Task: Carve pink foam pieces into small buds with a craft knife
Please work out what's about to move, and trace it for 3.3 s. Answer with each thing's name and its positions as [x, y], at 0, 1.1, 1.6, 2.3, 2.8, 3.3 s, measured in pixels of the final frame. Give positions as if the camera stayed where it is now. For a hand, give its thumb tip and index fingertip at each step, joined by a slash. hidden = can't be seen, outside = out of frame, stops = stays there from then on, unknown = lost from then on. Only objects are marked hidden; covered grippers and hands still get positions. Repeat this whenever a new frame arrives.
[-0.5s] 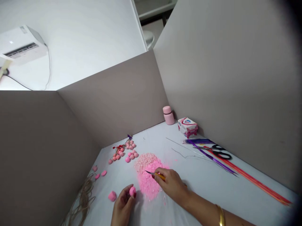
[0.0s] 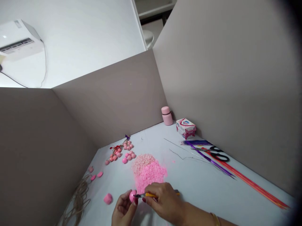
craft knife with orange handle: [149, 195] [151, 193] [152, 189] [151, 187] stops
round pink foam bud: [134, 196] [132, 195] [126, 190] [120, 184] [120, 165] [120, 166]
right hand: [145, 198]/[147, 202] [145, 196]/[148, 202] [147, 191]/[151, 198] [147, 188]/[151, 196] [149, 186]/[152, 192] [148, 185]/[150, 192]

